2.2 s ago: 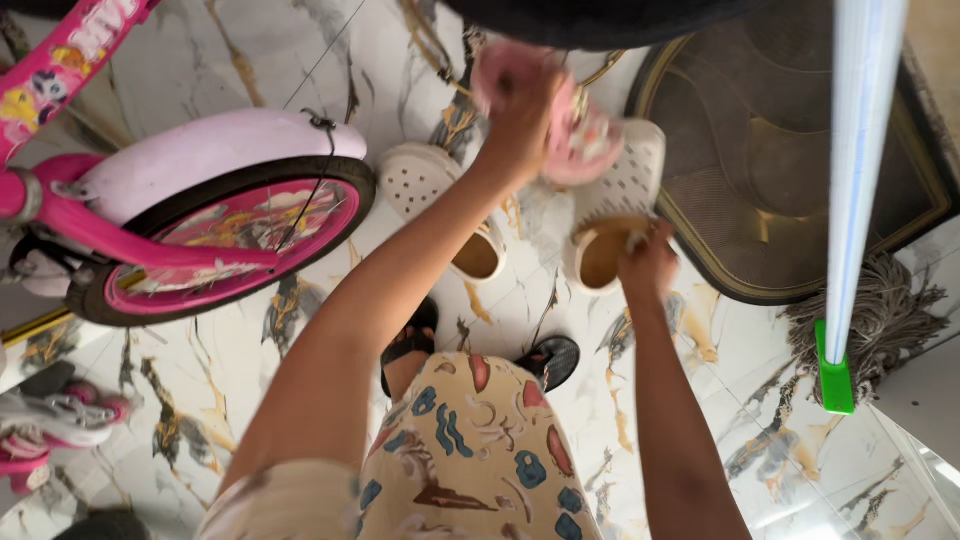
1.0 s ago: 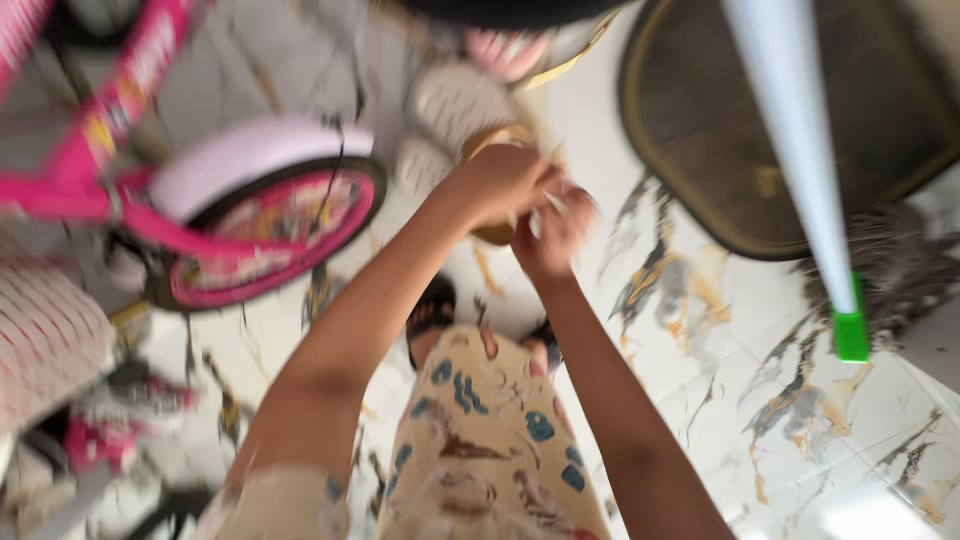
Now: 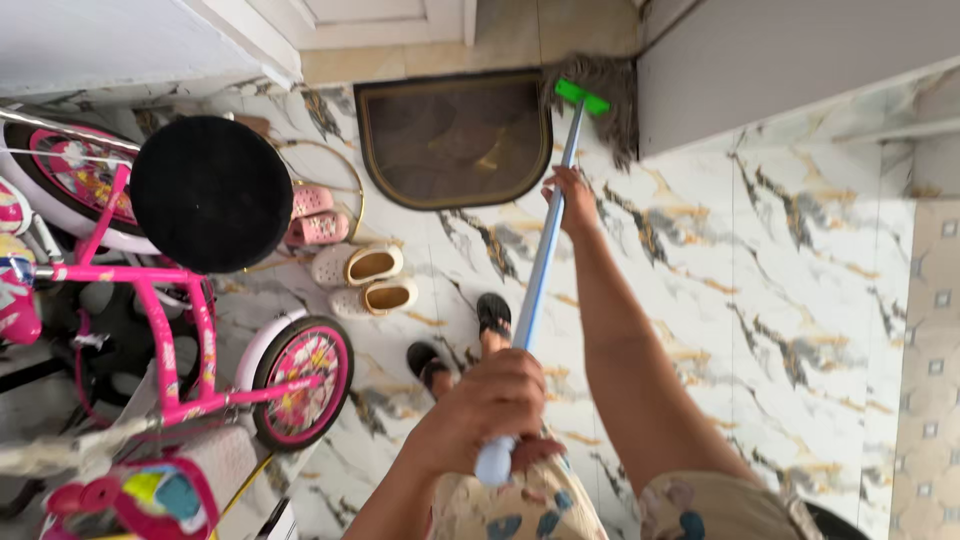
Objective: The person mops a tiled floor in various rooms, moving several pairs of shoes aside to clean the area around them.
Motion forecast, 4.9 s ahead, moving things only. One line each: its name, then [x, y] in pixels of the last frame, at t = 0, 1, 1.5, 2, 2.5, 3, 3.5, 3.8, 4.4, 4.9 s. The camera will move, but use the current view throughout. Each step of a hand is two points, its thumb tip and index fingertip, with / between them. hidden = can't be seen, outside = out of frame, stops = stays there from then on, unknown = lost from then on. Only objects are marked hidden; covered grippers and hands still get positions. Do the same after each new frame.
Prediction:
string mop with blue handle and green clamp: [552, 225] [527, 499] [756, 502] outside [930, 427] outside outside [651, 535] outside outside
left hand: [574, 451]/[526, 432] outside outside outside outside outside outside outside [922, 402]/[937, 390] [875, 477]/[887, 472]
right hand: [542, 182]/[546, 177] [474, 389]/[466, 378] [622, 396]/[624, 392] [867, 364]/[873, 349] [791, 393]/[793, 378] outside outside/[450, 523] [523, 432]/[528, 420] [817, 305]/[827, 285] [818, 375]/[832, 363]

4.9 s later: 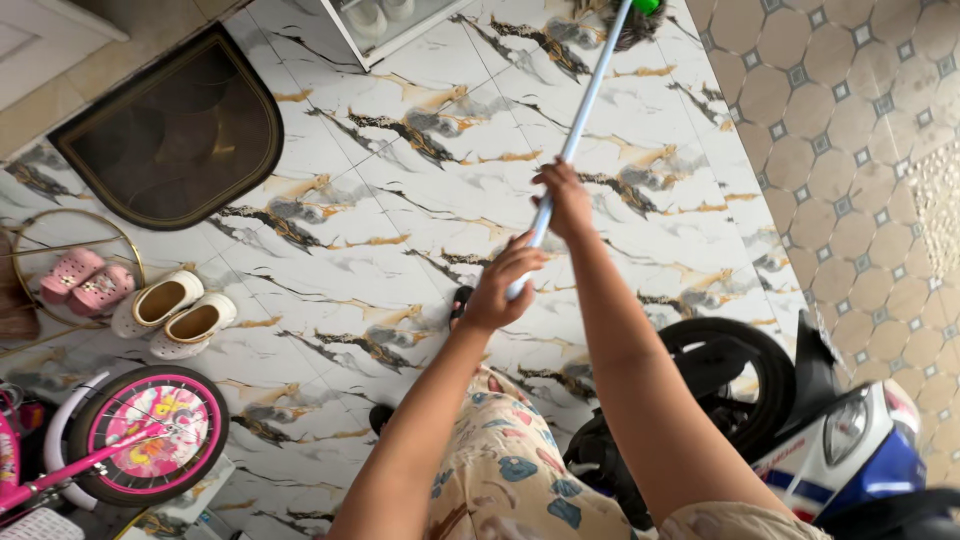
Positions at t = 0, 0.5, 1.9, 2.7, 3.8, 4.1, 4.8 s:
string mop with blue handle and green clamp: [578, 132] [389, 379] [673, 280] [561, 359] [510, 486] [685, 442] [371, 536]
left hand: [529, 279]/[539, 269] outside [608, 450]/[620, 440] [442, 489]/[447, 494] outside outside outside
right hand: [536, 201]/[536, 183] [334, 437]/[339, 428] [584, 319]/[590, 318] [485, 353]/[488, 354] [443, 461]/[441, 442] [635, 430]/[636, 414] [378, 468]/[356, 452]

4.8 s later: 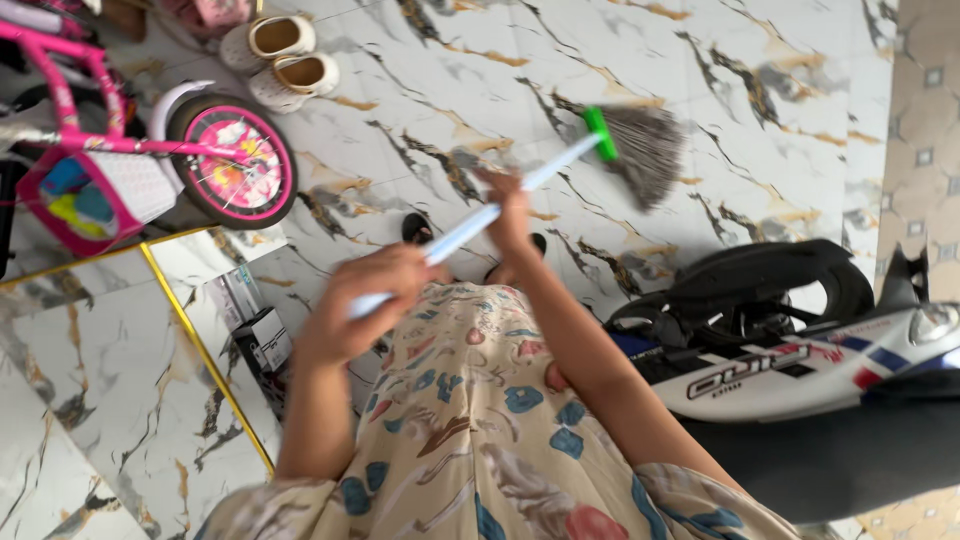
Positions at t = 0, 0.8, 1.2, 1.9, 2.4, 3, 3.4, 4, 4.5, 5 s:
string mop with blue handle and green clamp: [518, 191] [302, 164] [300, 284] [514, 249] [467, 256] [281, 312] [457, 163] [328, 243] [437, 196] [719, 265]
left hand: [405, 300]/[402, 304] [311, 339]/[309, 332] [306, 476]/[289, 465] [477, 478]/[477, 464] [366, 390]/[368, 391] outside [401, 336]/[410, 323] [298, 459]/[305, 453] [379, 398]/[385, 390] [648, 353]/[663, 357]
right hand: [486, 203]/[478, 173] [350, 202]/[331, 205] [352, 299]/[337, 305] [517, 269]/[511, 261] [467, 269]/[460, 254] [286, 350]/[284, 336] [475, 207]/[461, 184] [320, 267]/[322, 261] [380, 215]/[385, 210] [651, 259]/[659, 248]

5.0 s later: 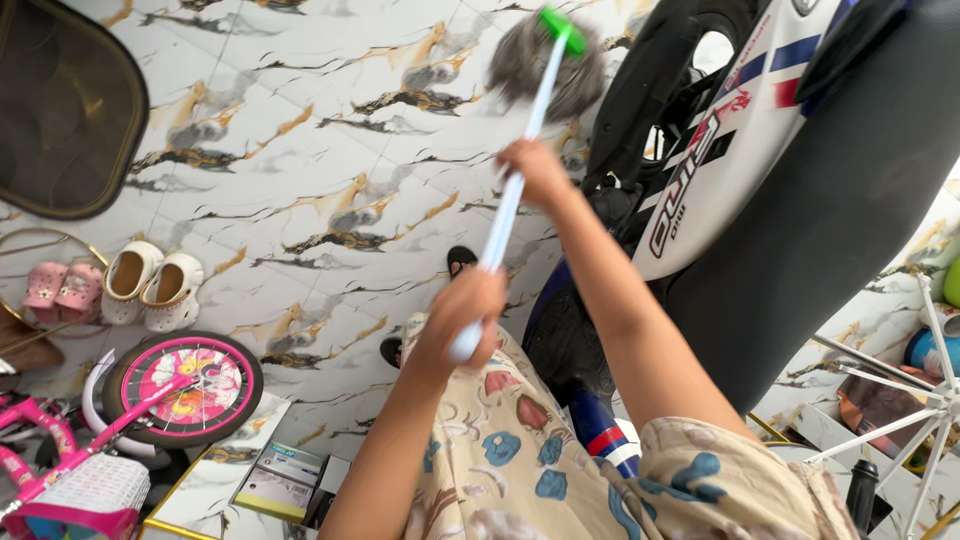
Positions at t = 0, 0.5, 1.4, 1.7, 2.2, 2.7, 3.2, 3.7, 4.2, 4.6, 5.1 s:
string mop with blue handle and green clamp: [526, 147] [534, 180] outside outside outside outside [103, 156] [74, 127] [187, 367] [352, 480] [444, 497]
left hand: [488, 311]/[494, 307] [486, 385]/[494, 374] outside outside outside outside [127, 309]/[119, 307] [137, 223]/[126, 222] [250, 509]/[216, 519] [433, 536]/outside outside
right hand: [509, 179]/[502, 165] [507, 218]/[509, 202] outside outside outside outside [200, 178]/[205, 170] [191, 118]/[153, 110] [281, 311]/[273, 330] [398, 397]/[395, 400] [472, 403]/[467, 391]

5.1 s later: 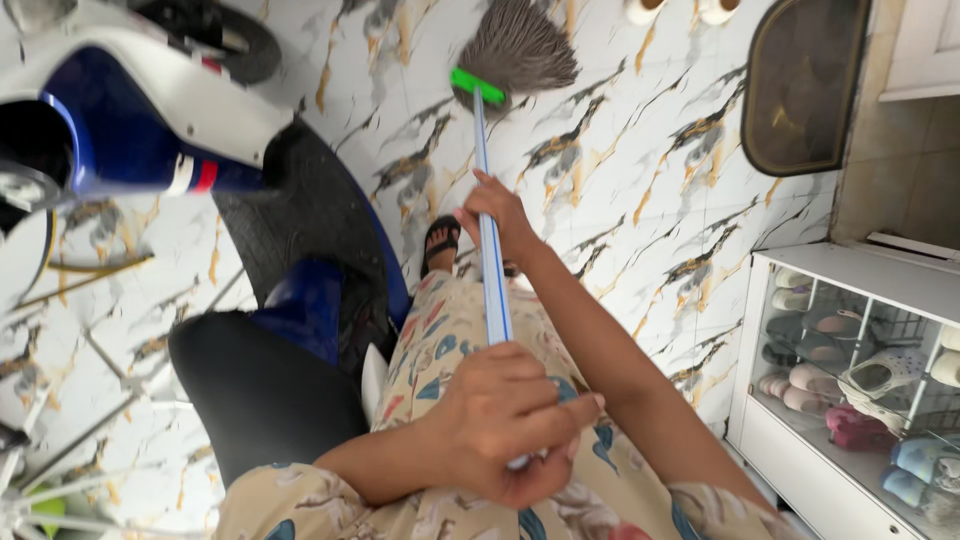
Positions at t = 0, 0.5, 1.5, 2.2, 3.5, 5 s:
string mop with blue handle and green clamp: [485, 187] [507, 363] [611, 481] outside outside outside
left hand: [551, 438]/[591, 408] outside outside outside outside outside
right hand: [458, 211]/[474, 221] [494, 355]/[501, 352] [586, 427]/[588, 431] outside/[553, 539] outside outside

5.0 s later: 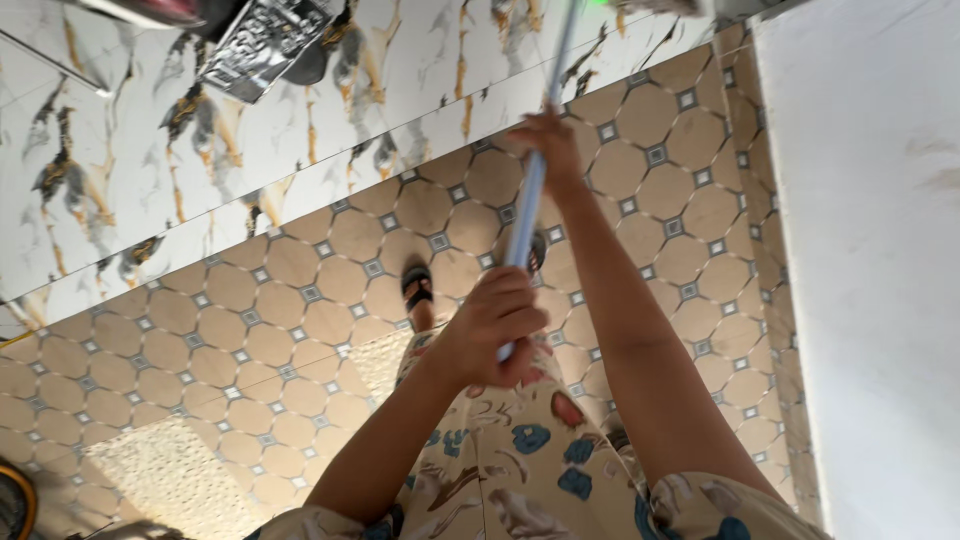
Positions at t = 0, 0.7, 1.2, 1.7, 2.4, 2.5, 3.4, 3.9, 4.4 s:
string mop with blue handle and green clamp: [546, 127] [401, 344] [713, 306] [795, 495] [774, 388] [750, 333] [673, 286] [592, 293] [720, 477]
left hand: [517, 340]/[537, 326] outside [674, 508]/[726, 520] outside [732, 496]/[791, 523] [695, 491]/[762, 510] [642, 508]/[689, 503] outside outside
right hand: [531, 152]/[513, 136] [379, 321]/[369, 305] [627, 268]/[637, 254] [740, 459]/[734, 445] [682, 333]/[696, 313] [657, 289]/[670, 266] [619, 246]/[620, 242] [520, 252]/[520, 238] [643, 418]/[657, 408]

